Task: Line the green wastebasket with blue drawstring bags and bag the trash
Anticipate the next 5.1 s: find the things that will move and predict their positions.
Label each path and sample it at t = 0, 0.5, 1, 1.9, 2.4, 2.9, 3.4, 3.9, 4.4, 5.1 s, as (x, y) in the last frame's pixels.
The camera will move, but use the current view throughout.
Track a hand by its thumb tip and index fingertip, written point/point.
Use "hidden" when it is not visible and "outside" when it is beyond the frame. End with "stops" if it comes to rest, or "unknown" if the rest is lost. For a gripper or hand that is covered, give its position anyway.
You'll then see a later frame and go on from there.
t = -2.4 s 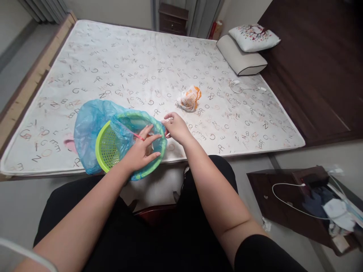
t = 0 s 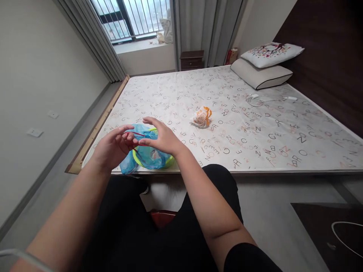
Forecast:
blue drawstring bag with trash: (152, 153) (152, 151) (153, 152) (151, 154) (153, 150) (149, 155) (148, 157) (155, 155) (156, 160) (154, 159)
left hand: (128, 128)/(132, 128) (103, 122)/(100, 123) (111, 129)/(110, 128) (121, 140)/(120, 146) (60, 133)/(69, 122) (115, 135)/(132, 141) (119, 139)/(140, 152) (148, 153)/(149, 147) (162, 152)/(161, 157) (145, 148)/(148, 151)
right hand: (136, 142)/(140, 121) (148, 151)/(149, 141) (145, 156)/(145, 154) (139, 124)/(139, 131) (168, 112)/(167, 118) (133, 144)/(135, 132) (135, 139)/(133, 138) (150, 120)/(155, 123) (139, 124)/(148, 129) (148, 137)/(139, 131)

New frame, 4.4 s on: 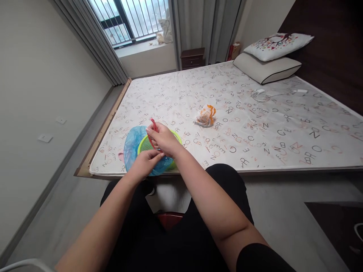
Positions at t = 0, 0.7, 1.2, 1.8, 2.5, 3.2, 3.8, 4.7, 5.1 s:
blue drawstring bag with trash: (161, 162) (158, 161) (160, 159) (158, 158) (157, 160) (156, 160) (159, 159) (156, 156) (160, 134)
left hand: (166, 154)/(166, 158) (150, 150)/(152, 153) (150, 150)/(151, 150) (145, 145)/(146, 146) (143, 148)/(143, 150) (142, 150)/(145, 150) (152, 155)/(154, 154) (136, 155)/(130, 146) (137, 158)/(137, 156)
right hand: (143, 126)/(152, 131) (152, 138)/(143, 133) (152, 138)/(153, 140) (148, 137)/(152, 138) (144, 144)/(144, 146) (151, 154)/(156, 159) unknown

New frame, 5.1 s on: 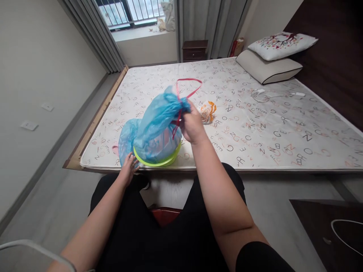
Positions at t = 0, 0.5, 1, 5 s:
green plastic wastebasket: (157, 153) (158, 145) (158, 145) (173, 146)
blue drawstring bag with trash: (159, 128) (177, 122) (196, 115) (119, 133)
left hand: (133, 153)/(133, 150) (136, 152)/(140, 150) (144, 156)/(141, 149) unknown

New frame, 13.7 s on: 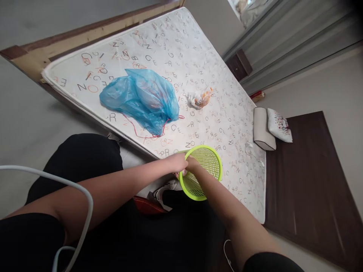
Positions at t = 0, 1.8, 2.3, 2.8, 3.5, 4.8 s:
green plastic wastebasket: (201, 172) (192, 168) hidden hidden (197, 164) (197, 164)
empty blue drawstring bag: (129, 104) (129, 104) (131, 107) (148, 109) (205, 155) (196, 178)
left hand: (188, 164)/(189, 163) (175, 168)/(174, 166) unknown

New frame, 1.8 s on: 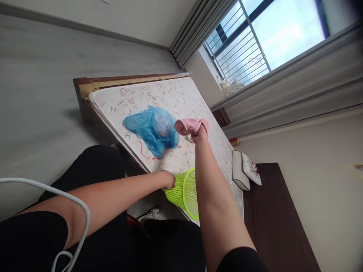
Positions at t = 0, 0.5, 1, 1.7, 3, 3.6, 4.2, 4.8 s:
empty blue drawstring bag: (144, 132) (146, 131) (168, 139) (200, 180) (194, 200) (178, 204) (167, 206) (185, 207)

